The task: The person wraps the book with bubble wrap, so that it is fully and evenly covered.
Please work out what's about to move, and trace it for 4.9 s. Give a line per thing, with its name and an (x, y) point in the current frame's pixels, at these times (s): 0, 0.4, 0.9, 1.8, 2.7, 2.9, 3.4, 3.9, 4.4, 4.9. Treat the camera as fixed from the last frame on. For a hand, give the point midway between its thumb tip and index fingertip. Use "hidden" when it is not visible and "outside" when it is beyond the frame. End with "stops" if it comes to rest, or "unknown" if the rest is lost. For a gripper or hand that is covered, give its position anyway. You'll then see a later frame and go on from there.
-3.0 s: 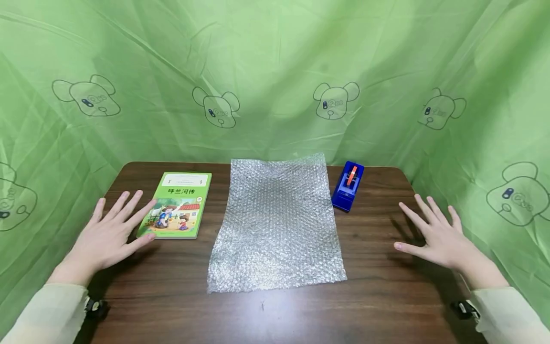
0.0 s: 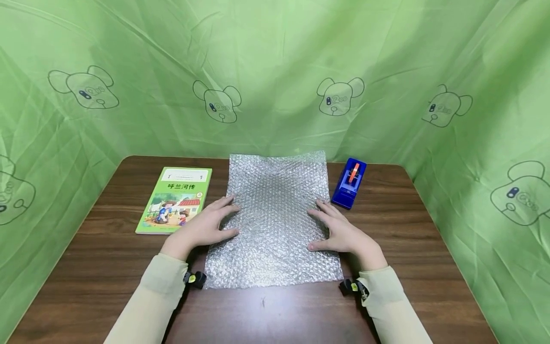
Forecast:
clear bubble wrap sheet: (276, 216) (275, 214) (271, 212) (269, 213) (269, 210) (269, 210) (269, 210) (268, 211) (265, 211) (264, 212)
left hand: (237, 221) (235, 217) (230, 215) (220, 211) (241, 221) (242, 221) (242, 221) (241, 222) (237, 222) (236, 221)
right hand: (308, 230) (306, 229) (299, 230) (300, 227) (295, 228) (295, 228) (294, 228) (294, 229) (296, 219) (292, 217)

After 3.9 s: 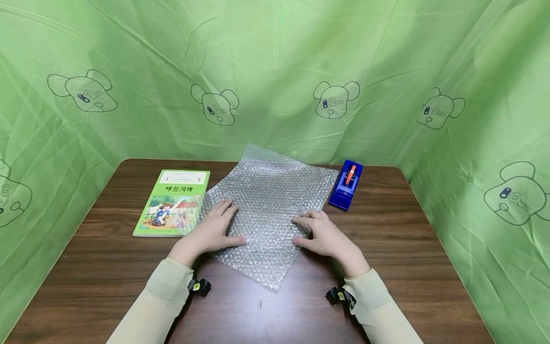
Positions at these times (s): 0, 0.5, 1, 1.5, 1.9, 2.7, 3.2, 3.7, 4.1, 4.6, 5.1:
left hand: (239, 223) (235, 223) (234, 223) (232, 223) (232, 222) (231, 219) (232, 218) (226, 210) (200, 190) (159, 182) (146, 188)
right hand: (292, 231) (293, 221) stops

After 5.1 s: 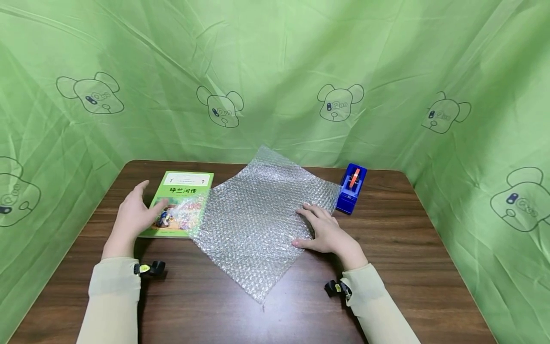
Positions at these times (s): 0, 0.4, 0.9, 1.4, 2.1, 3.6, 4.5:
green illustrated book: (177, 204) (177, 204) (177, 204) (176, 203) (172, 202) (141, 171) (170, 170)
left hand: (151, 189) (154, 196) (158, 202) (156, 201) (153, 197) (111, 172) (142, 174)

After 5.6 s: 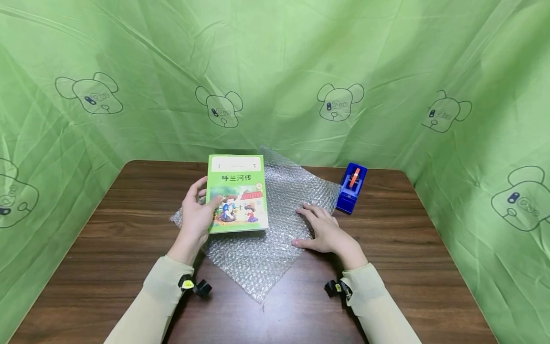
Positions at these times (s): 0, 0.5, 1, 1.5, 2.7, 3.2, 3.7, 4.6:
green illustrated book: (236, 192) (251, 201) (257, 211) (265, 207) (267, 209) stops
left hand: (210, 186) (228, 194) (234, 202) (241, 205) (242, 208) (240, 208) (239, 209) (243, 216)

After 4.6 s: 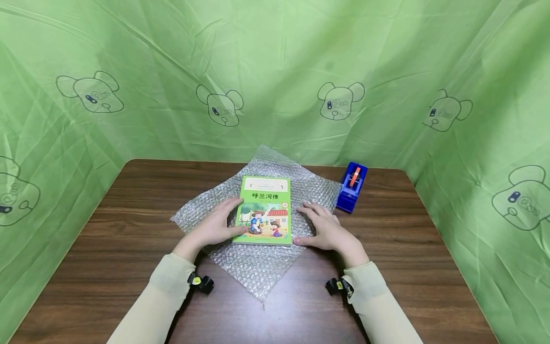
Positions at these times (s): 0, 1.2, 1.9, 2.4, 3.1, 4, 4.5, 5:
right hand: (294, 225) (332, 215) (326, 212) (322, 206) (314, 203) (302, 202) (291, 214) (284, 220)

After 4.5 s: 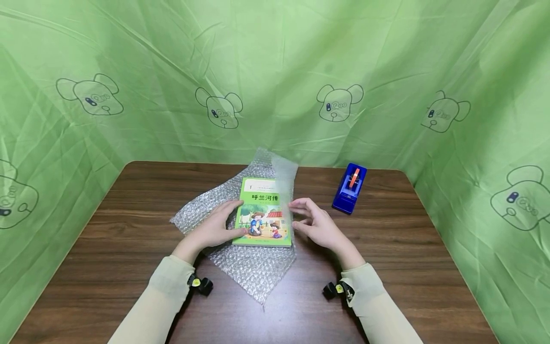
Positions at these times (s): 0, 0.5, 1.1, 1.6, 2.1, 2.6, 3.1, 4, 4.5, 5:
right hand: (290, 215) (283, 221) (281, 226) (279, 218) (281, 212) (280, 213) (276, 212) (274, 218) (302, 216) (284, 220)

